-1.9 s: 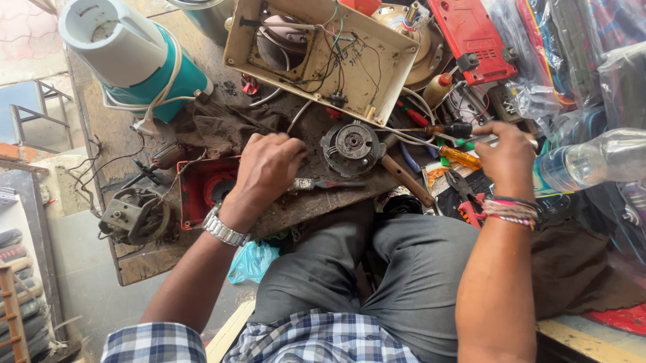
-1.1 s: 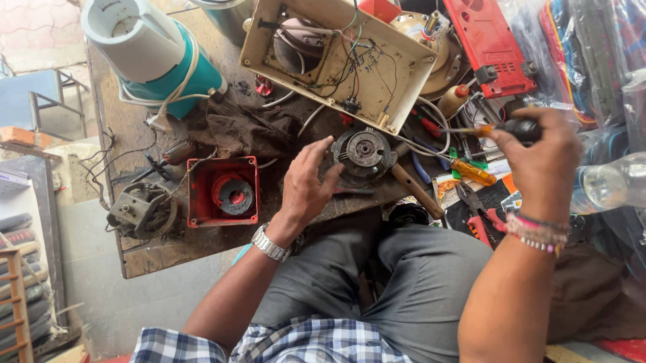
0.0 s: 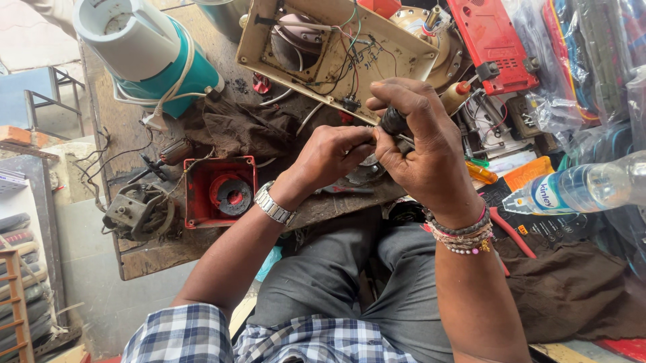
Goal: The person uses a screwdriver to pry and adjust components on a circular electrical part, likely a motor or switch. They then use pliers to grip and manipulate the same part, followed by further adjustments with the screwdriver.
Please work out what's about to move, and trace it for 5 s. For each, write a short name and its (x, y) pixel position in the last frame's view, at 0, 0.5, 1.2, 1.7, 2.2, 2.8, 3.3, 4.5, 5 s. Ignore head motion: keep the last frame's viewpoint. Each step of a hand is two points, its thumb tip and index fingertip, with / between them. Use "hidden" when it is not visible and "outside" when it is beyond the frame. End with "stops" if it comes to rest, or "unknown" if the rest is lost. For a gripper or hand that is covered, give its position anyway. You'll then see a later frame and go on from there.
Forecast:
screwdriver with black and orange handle: (389, 125) (380, 123) (369, 120) (378, 125) (378, 138) (369, 129) hidden (403, 124) (381, 116)
round grey metal motor part: (363, 163) (363, 162) (364, 151) (369, 151) stops
left hand: (373, 150)/(379, 133) (367, 150)/(368, 141) (377, 171)/(349, 115) (377, 169)/(353, 120) (379, 168)/(365, 149) (374, 167)/(364, 144) (379, 168)/(358, 124) (376, 172)/(361, 118) (377, 172)/(371, 134)
right hand: (377, 129)/(379, 88) (360, 113)/(364, 104) (388, 83)/(377, 87) (407, 77)/(394, 95) (398, 102)/(391, 111) (383, 85)/(378, 102) (391, 113)/(380, 125) (447, 92)/(432, 110) (393, 77)/(391, 89)

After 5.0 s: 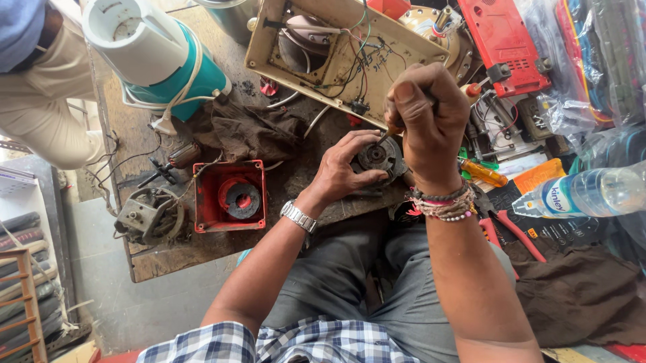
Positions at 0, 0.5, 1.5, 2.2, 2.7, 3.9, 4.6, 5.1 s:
screwdriver with black and orange handle: (394, 125) (392, 110) (441, 142) (424, 133) (415, 124) (401, 89) (399, 114) (402, 119)
left hand: (385, 176)/(379, 138) (384, 176)/(372, 130) (384, 176)/(366, 123) (385, 175)/(368, 121) (385, 176)/(382, 136) (389, 148)/(387, 122) (393, 138)/(391, 132) (383, 150)/(376, 128)
right hand: (407, 86)/(403, 97) (399, 53)/(393, 74) (478, 107)/(457, 123) (449, 124)/(457, 100) (426, 101)/(441, 92) (365, 72)/(395, 66) (334, 59)/(346, 20) (424, 59)/(422, 85)

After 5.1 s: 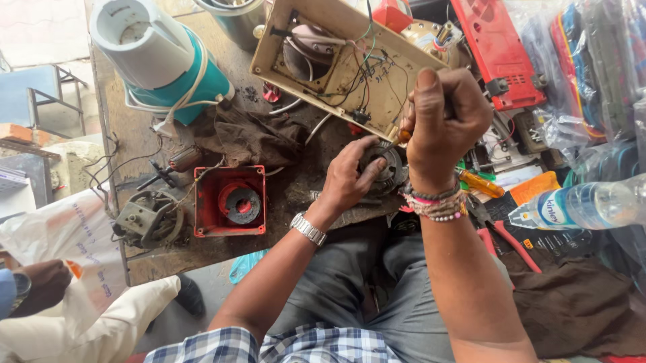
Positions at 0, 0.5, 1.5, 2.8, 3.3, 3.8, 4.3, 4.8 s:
screwdriver with black and orange handle: (406, 133) (396, 126) (452, 155) (423, 163) (416, 149) (415, 151) (456, 130) (492, 133)
left hand: (383, 160)/(376, 139) (383, 156)/(383, 144) (392, 182)/(375, 133) (390, 181)/(376, 131) (389, 180)/(382, 140) (389, 182)/(386, 144) (389, 182)/(380, 138) (260, 144)/(246, 121)
right hand: (430, 77)/(425, 100) (428, 65)/(416, 92) (514, 128)/(496, 148) (450, 161)/(451, 172) (447, 135)/(436, 144) (451, 118)/(429, 133) (532, 74)/(512, 86) (511, 133)/(556, 120)

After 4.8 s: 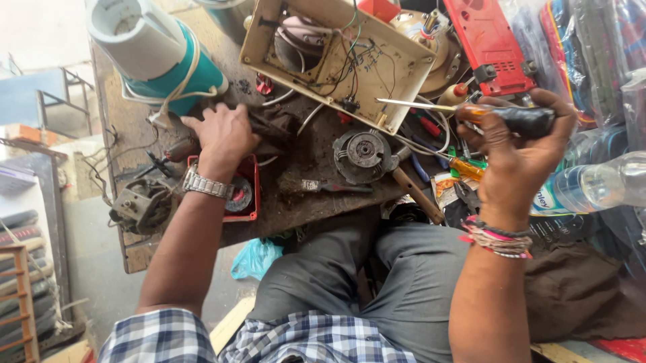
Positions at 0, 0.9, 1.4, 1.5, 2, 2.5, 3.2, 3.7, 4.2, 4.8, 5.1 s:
screwdriver with black and orange handle: (470, 113) (438, 106) (498, 100) (495, 99) (488, 100) (483, 103) (482, 102) (482, 102) (446, 132) (393, 113) (393, 112)
small dirty brown rag: (252, 126) (302, 98) (336, 154) (332, 150) (326, 132) (323, 145) (326, 143) (325, 145) (229, 115) (237, 121) (237, 121)
left hand: (255, 135)/(241, 113) (283, 55)/(284, 44) (368, 143)/(365, 133) (365, 135)/(360, 127) (358, 135)/(350, 115) (351, 130)/(346, 123) (364, 129)/(357, 123) (369, 132)/(361, 122) (273, 123)/(258, 83) (389, 139)/(385, 133) (389, 140)/(386, 132)
right hand: (487, 112)/(531, 98) (462, 116)/(489, 103) (522, 111)/(560, 105) (519, 111)/(557, 107) (510, 109)/(549, 103) (505, 111)/(545, 105) (505, 110)/(545, 103) (503, 111)/(543, 105) (451, 125)/(512, 105) (390, 113)/(402, 63) (391, 114)/(405, 65)

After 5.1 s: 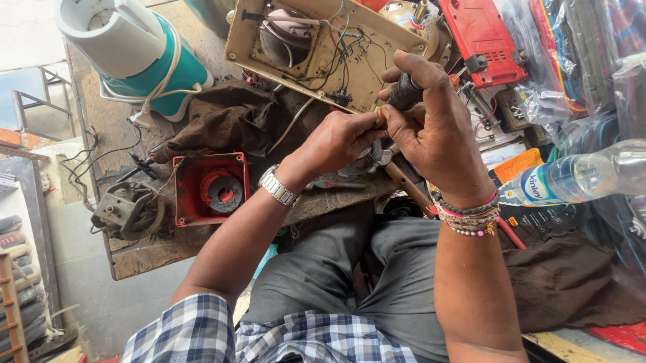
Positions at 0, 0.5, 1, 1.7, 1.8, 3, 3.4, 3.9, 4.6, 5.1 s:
screwdriver with black and orange handle: (389, 109) (398, 108) (399, 108) (392, 111) (388, 105) (421, 116) (400, 121) (390, 124) (383, 89) (403, 77)
left hand: (384, 136)/(381, 128) (373, 138)/(382, 122) (373, 139)/(380, 129) (374, 140)/(378, 128) (373, 143)/(382, 129) (371, 164)/(358, 100) (374, 164)/(374, 128) (374, 165)/(374, 136) (379, 130)/(377, 125) (378, 137)/(379, 128)
right hand: (386, 110)/(401, 60) (398, 104)/(418, 59) (402, 103)/(421, 61) (388, 107)/(398, 68) (380, 111)/(379, 77) (420, 111)/(458, 80) (398, 121)/(423, 80) (388, 125)/(407, 86) (360, 89)/(385, 46) (391, 43)/(385, 66)

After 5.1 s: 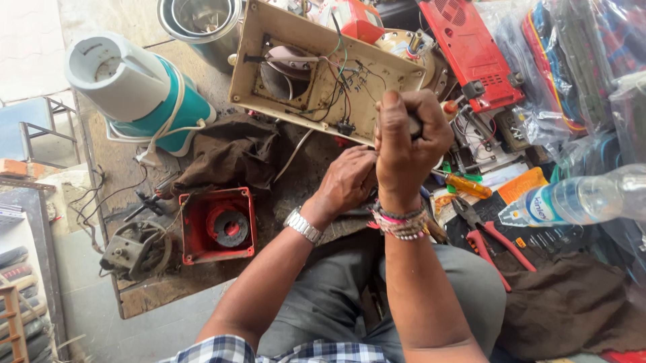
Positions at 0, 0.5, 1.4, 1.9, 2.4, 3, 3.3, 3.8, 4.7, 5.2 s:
screwdriver with black and orange handle: (406, 129) (387, 148) (400, 138) (397, 141) (405, 139) (409, 155) (428, 159) (406, 165) stops
round grey metal motor part: hidden hidden (375, 189) (376, 190) (376, 191) (360, 183) (354, 185) (364, 178) stops
left hand: (380, 172)/(381, 164) (382, 165)/(379, 162) (387, 170)/(387, 164) (380, 177)/(383, 166) (384, 176)/(380, 173) (366, 198)/(342, 142) (367, 204)/(325, 150) (379, 189)/(336, 148) stops
right hand: (393, 99)/(388, 118) (401, 115)/(396, 112) (387, 133)/(386, 146) (385, 140)/(377, 150) (402, 140)/(393, 152) (412, 130)/(444, 107) (457, 148)/(474, 115) (460, 153)/(439, 134) (455, 148)/(433, 142) (455, 156)/(433, 149)

